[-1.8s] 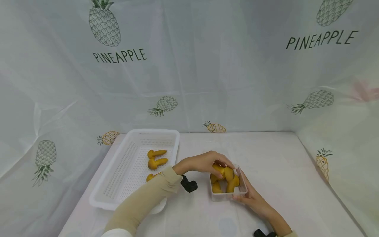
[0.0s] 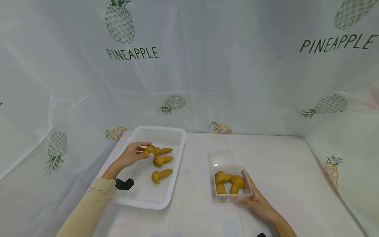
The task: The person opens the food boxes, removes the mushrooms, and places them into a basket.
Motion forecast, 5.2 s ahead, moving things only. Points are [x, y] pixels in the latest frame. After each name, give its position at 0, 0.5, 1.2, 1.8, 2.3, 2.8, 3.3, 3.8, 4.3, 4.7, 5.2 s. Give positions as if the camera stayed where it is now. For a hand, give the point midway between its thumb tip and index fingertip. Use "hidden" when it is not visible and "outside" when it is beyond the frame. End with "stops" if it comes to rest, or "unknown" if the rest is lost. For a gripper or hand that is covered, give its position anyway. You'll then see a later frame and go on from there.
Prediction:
yellow toy mushroom: [149, 150] [147, 151] [144, 158] stops
left hand: [149, 152] [146, 153] [147, 158] [147, 158] [150, 150] [173, 146] [198, 152] [224, 169] [239, 182] [243, 184] [244, 182]

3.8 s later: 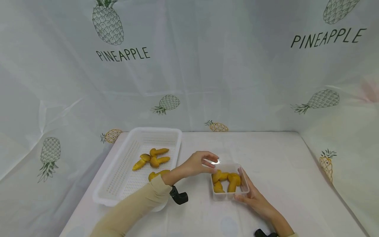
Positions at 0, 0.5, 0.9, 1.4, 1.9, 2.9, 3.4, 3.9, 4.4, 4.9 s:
yellow toy mushroom: [233, 182] [233, 182] [233, 182] [233, 182] [234, 181] [235, 181] [235, 181] [235, 176] [229, 164] [204, 154]
left hand: [220, 168] [235, 180] [238, 182] [239, 179] [239, 182] [241, 183] [241, 183] [242, 174] [234, 161] [208, 150]

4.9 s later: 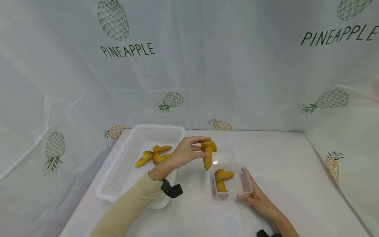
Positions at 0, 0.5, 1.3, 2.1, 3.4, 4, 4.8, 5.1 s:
yellow toy mushroom: [208, 153] [178, 149] [164, 159] [162, 162] [166, 165] stops
left hand: [212, 149] [180, 144] [166, 156] [164, 159] [172, 151] [199, 157] [228, 182] [227, 191]

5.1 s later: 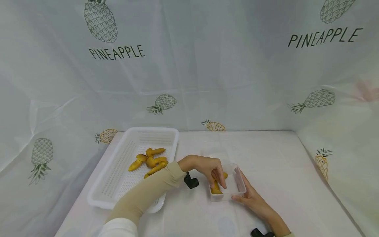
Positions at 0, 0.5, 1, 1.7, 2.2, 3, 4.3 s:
yellow toy mushroom: [216, 189] [216, 190] [218, 190] [218, 191] [217, 190] [219, 189] [226, 173]
left hand: [220, 191] [222, 197] [222, 198] [222, 198] [223, 197] [223, 197] [230, 172]

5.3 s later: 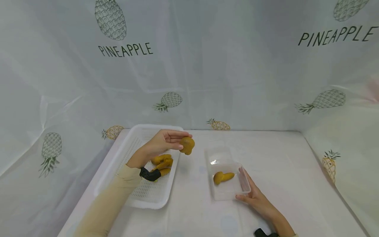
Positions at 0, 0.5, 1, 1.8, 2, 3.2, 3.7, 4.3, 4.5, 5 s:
yellow toy mushroom: [187, 145] [163, 144] [151, 150] [144, 161] [144, 162] [145, 167] stops
left hand: [186, 142] [162, 141] [152, 146] [150, 155] [150, 154] [197, 151] [220, 168] [229, 181] [231, 182] [235, 181]

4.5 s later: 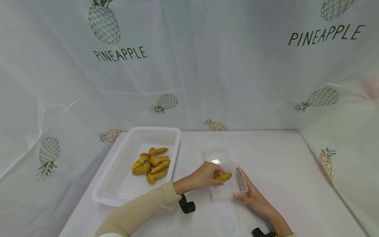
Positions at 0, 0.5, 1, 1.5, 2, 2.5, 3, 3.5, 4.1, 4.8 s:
yellow toy mushroom: [222, 176] [224, 177] [228, 186] [228, 186] [229, 187] [229, 185] [225, 177] [206, 162] [169, 148] [148, 153]
left hand: [227, 182] [231, 181] [234, 180] [235, 184] [237, 187] [239, 185] [235, 175] [215, 158] [175, 143] [152, 149]

